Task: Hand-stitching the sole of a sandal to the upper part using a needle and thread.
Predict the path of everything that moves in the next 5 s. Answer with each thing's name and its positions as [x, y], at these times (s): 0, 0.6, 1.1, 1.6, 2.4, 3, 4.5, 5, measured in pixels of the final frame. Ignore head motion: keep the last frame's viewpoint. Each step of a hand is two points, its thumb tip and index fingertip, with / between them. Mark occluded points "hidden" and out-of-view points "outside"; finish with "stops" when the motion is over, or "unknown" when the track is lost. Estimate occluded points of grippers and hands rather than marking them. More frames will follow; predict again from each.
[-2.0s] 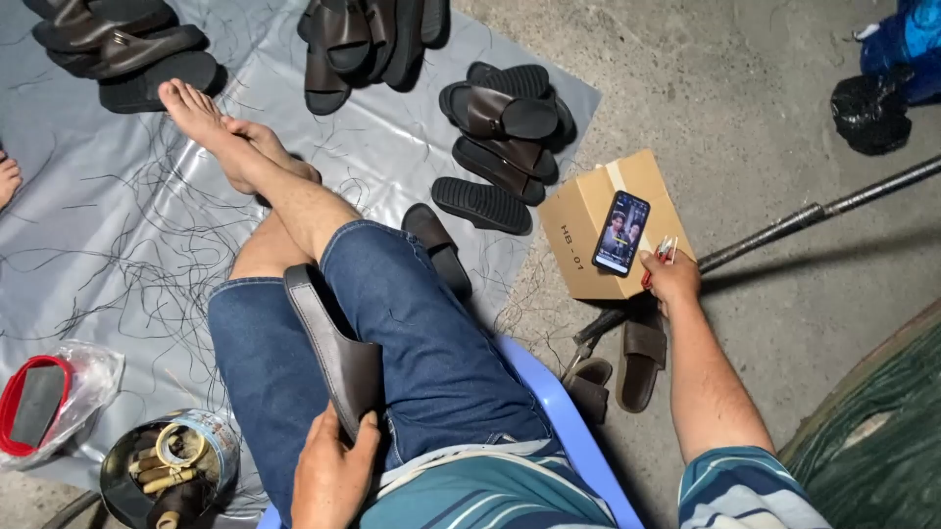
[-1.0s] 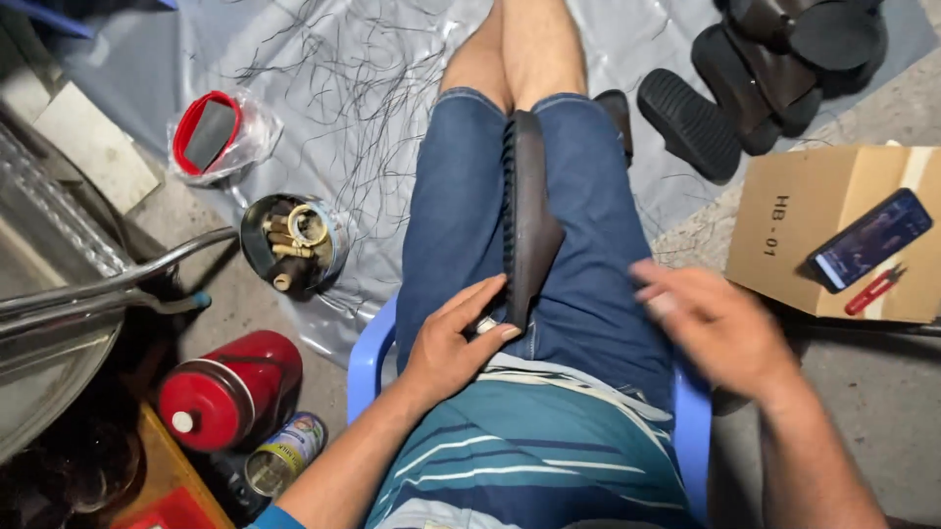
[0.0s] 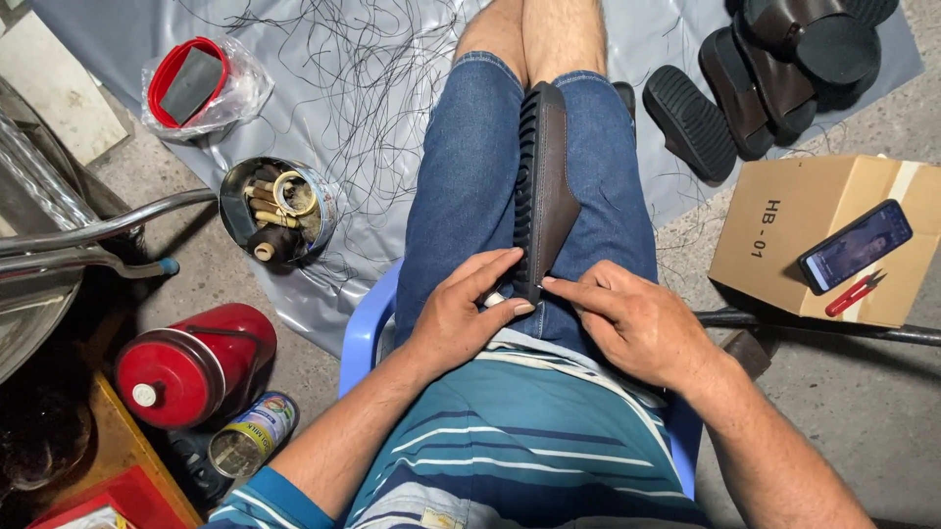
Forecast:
stitching awl needle: [550, 288] [559, 282] [554, 290] [554, 292] [553, 297] [556, 294] [569, 290] [723, 231]
left hand: [525, 305]/[517, 248] [544, 301]/[531, 239] [537, 302]/[521, 235] [451, 269]/[476, 223] [499, 308]/[504, 282] [491, 275]/[501, 264] outside [109, 335]/[99, 328]
right hand: [581, 309]/[548, 285] [584, 301]/[556, 286] [552, 288]/[550, 280] [496, 319]/[479, 301] [561, 253]/[551, 248] [547, 318]/[541, 271] [579, 320]/[568, 294] [691, 240]/[689, 241]

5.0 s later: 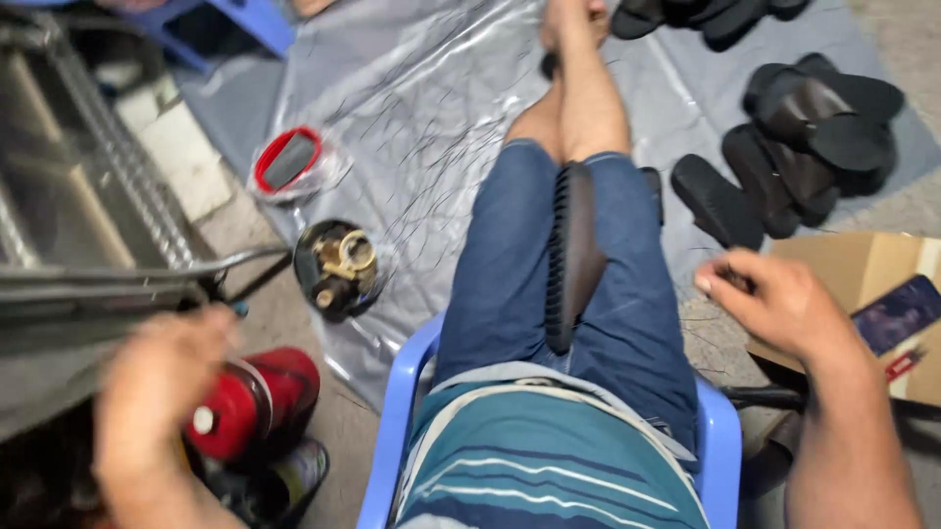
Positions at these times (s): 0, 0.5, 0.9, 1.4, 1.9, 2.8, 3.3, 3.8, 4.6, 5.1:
brown sandal with black sole: [573, 256] [574, 247] [572, 248] [574, 244] [573, 238] [573, 238] [571, 236] [572, 235] stops
stitching awl needle: [729, 276] [641, 106] [662, 19] [734, 93] [591, 319] [595, 302] [576, 307] stops
black stitching thread: hidden hidden hidden hidden [586, 310] [583, 314] hidden hidden hidden [536, 312]
left hand: [216, 329]/[209, 324] [582, 337]/[569, 253] [579, 330]/[566, 253] [566, 330]/[563, 254] [558, 332]/[556, 270] [556, 331]/[555, 271] [555, 328]/[556, 272] [554, 327]/[557, 274] [568, 323]/[566, 274] [499, 335]/[504, 332]
right hand: [700, 283]/[701, 286] [630, 125]/[638, 121] [650, 45]/[657, 53] [717, 104]/[755, 113] [593, 331]/[592, 327] [601, 323]/[594, 302] [600, 315]/[575, 306] [611, 317]/[573, 306] [586, 310]/[574, 299] [582, 310]/[574, 302]

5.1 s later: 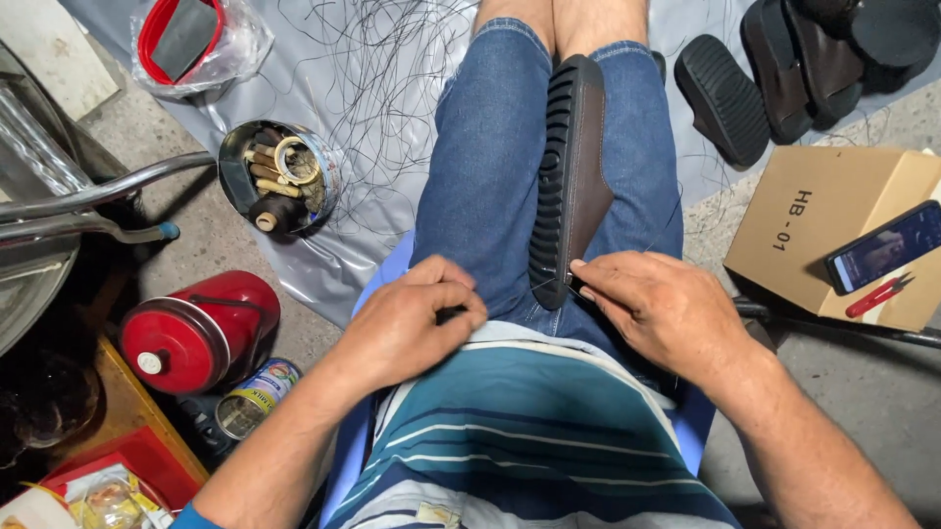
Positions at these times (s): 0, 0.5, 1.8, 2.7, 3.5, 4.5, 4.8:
stitching awl needle: [579, 279] [578, 277] [629, 286] [598, 281] [599, 266] [606, 298] [595, 288]
black stitching thread: [526, 287] [545, 272] [542, 283] [542, 281] [540, 281] [547, 288] [539, 278]
left hand: [482, 318]/[487, 310] [535, 290]/[548, 253] [550, 320]/[556, 313] [544, 320]/[556, 315] [524, 308]/[536, 273] [486, 289]/[509, 265] [391, 227]/[377, 201]
right hand: [584, 287]/[574, 276] [578, 288]/[565, 271] [581, 304]/[582, 311] [578, 280]/[572, 276] [571, 261]/[569, 257] [592, 309]/[583, 284] [631, 299]/[586, 274]

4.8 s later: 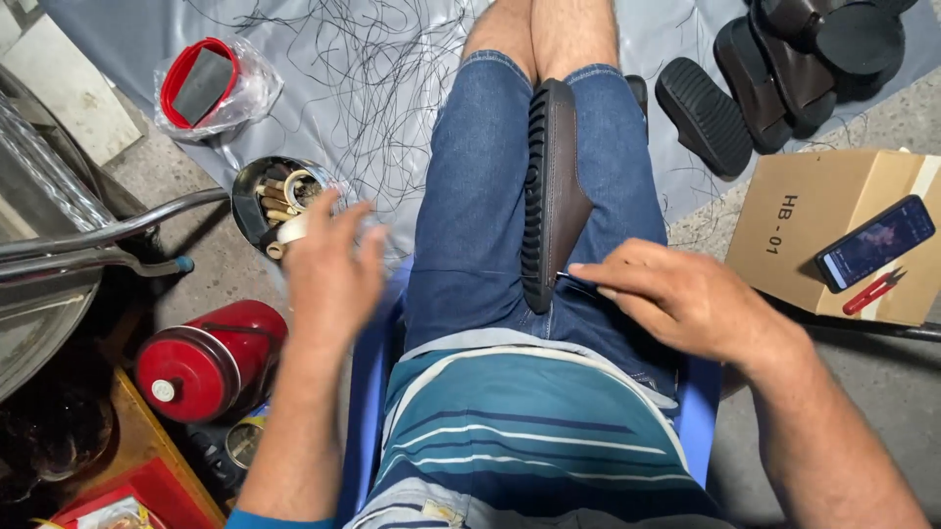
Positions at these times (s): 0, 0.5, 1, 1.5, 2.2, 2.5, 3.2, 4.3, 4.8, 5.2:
brown sandal with black sole: [554, 194] [553, 177] [555, 166] [552, 166] [555, 172] [557, 173] [570, 177] [566, 172] [560, 176] [557, 179]
stitching awl needle: [579, 279] [564, 263] [565, 260] [569, 262] [567, 258] [569, 267] [607, 252] [636, 288] [623, 251] [602, 259]
black stitching thread: [529, 276] hidden hidden hidden [531, 253] hidden hidden [574, 271] [564, 258] [556, 255]
left hand: [389, 234]/[376, 211] [539, 287]/[543, 219] [548, 281]/[551, 217] [552, 282]/[549, 215] [526, 264]/[534, 241] [523, 270]/[564, 235] [580, 286]/[576, 242] [571, 268]/[577, 258] [554, 262]/[558, 249] [546, 258]/[547, 250]
right hand: [614, 288]/[570, 266] [602, 270]/[560, 261] [598, 283]/[563, 266] [572, 261]/[563, 254] [572, 268]/[557, 256] [612, 287]/[572, 256] [635, 270]/[595, 238] [615, 315]/[609, 236] [580, 254]/[576, 245] [571, 261]/[564, 245]

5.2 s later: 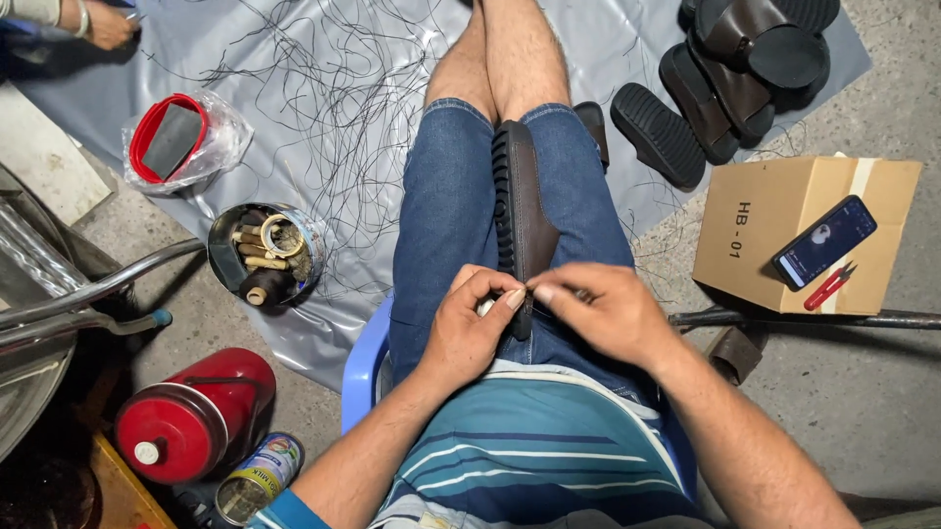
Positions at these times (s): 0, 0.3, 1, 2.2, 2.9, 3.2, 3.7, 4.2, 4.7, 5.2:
brown sandal with black sole: [522, 220] [523, 214] [523, 217] [533, 220] [523, 230] [519, 221] [519, 216] [519, 219] [510, 218] [524, 272]
stitching awl needle: [570, 292] [566, 292] [544, 321] [582, 278] [552, 285] [540, 287] [537, 286] [539, 293] [540, 290] [545, 362]
black stitching thread: [528, 291] [522, 301] [531, 321] hidden hidden hidden hidden hidden hidden [488, 381]
left hand: [519, 294]/[519, 286] [514, 296]/[516, 290] [516, 320]/[526, 317] [511, 343]/[520, 305] [362, 263]/[357, 262] [516, 318]/[511, 252] [517, 313]/[514, 249] [526, 310]/[518, 246] [528, 315]/[517, 250] [454, 409]/[460, 397]
right hand: [542, 296]/[535, 282] [531, 309]/[534, 275] [545, 314]/[551, 319] [555, 287]/[552, 279] [651, 265]/[625, 225] [572, 293]/[535, 285] [573, 287]/[531, 283] [566, 300]/[535, 287] [542, 296]/[533, 286] [556, 369]/[537, 355]

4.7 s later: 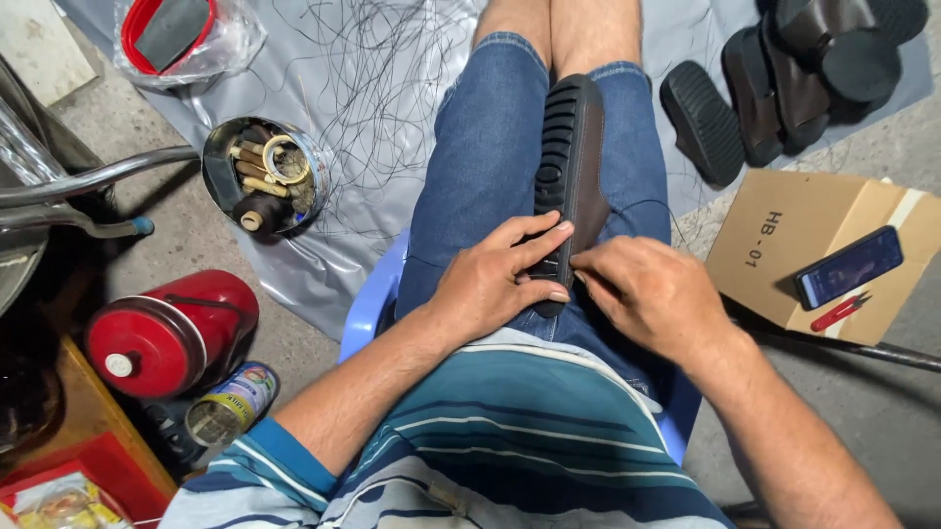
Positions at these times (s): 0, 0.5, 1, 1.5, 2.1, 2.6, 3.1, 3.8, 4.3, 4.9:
brown sandal with black sole: [569, 188] [575, 251] [566, 238] [546, 247] [569, 234] [574, 252] [568, 270] [567, 258] [564, 266] [566, 245]
stitching awl needle: [579, 272] [576, 349] [567, 332] [626, 324] [600, 327] [590, 351] [597, 343] [607, 330] [581, 340] [569, 323]
black stitching thread: hidden [515, 360] [533, 316] [551, 323] [575, 334] [541, 335] [536, 344] [536, 331] [532, 333] hidden
left hand: [564, 297]/[566, 225] [474, 383]/[480, 372] [522, 332]/[532, 305] [532, 354]/[556, 307] [566, 338]/[575, 322] [545, 376]/[554, 369] [512, 374]/[531, 317] [529, 349]/[537, 309] [355, 266]/[339, 245] [540, 352]/[552, 279]
right hand: [581, 278]/[573, 266] [587, 358]/[570, 341] [574, 346]/[558, 331] [664, 371]/[621, 313] [593, 344]/[578, 301] [581, 359]/[590, 354] [618, 347]/[617, 312] [576, 323]/[569, 319] [628, 365]/[578, 336] [612, 343]/[569, 321]

